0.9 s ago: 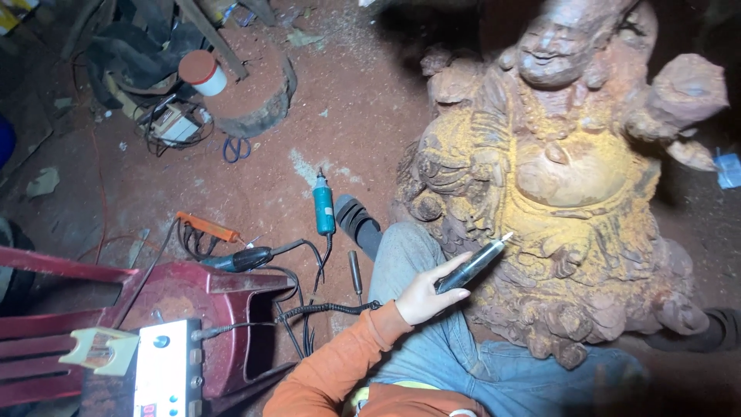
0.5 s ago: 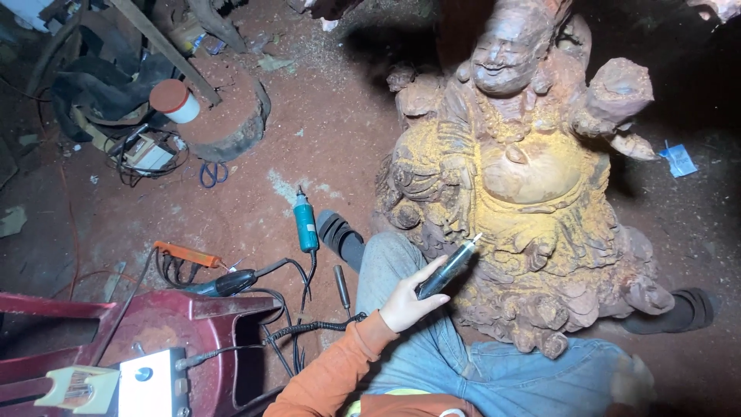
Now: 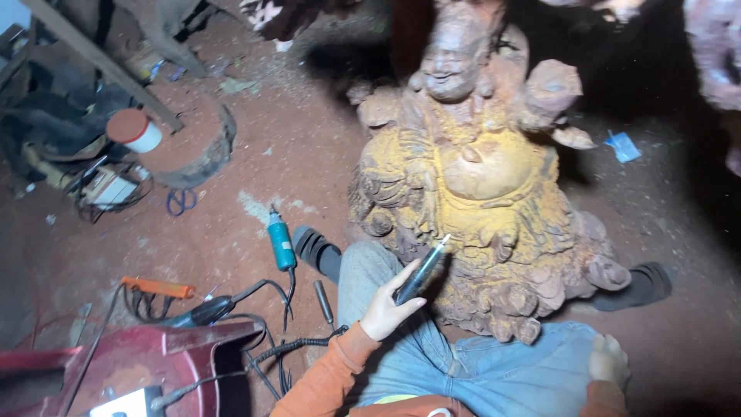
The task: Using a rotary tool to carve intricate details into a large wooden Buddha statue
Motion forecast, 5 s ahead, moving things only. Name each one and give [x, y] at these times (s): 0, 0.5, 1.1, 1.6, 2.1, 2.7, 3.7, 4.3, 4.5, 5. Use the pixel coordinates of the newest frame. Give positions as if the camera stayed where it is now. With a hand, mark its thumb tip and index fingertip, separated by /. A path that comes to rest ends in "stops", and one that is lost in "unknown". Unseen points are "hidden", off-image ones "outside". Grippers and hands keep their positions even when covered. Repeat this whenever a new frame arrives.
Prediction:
black handheld rotary carving tool: [420, 272] [419, 269] [398, 252] [383, 259] [391, 253] [408, 245] [460, 213] [454, 213] stops
left hand: [421, 306]/[418, 264] [421, 301]/[418, 258] [411, 278]/[402, 250] [406, 250]/[387, 231] [405, 273]/[395, 262] [404, 267]/[403, 239] [461, 226]/[469, 201] [448, 227]/[456, 204] [449, 226]/[459, 203] [443, 225]/[451, 204]
right hand: [599, 337]/[606, 336] [597, 334]/[619, 332] [487, 226]/[492, 207] [493, 224]/[494, 207] [492, 233]/[486, 212] [442, 257]/[440, 243] [486, 196]/[473, 215] [480, 186]/[464, 205] stops

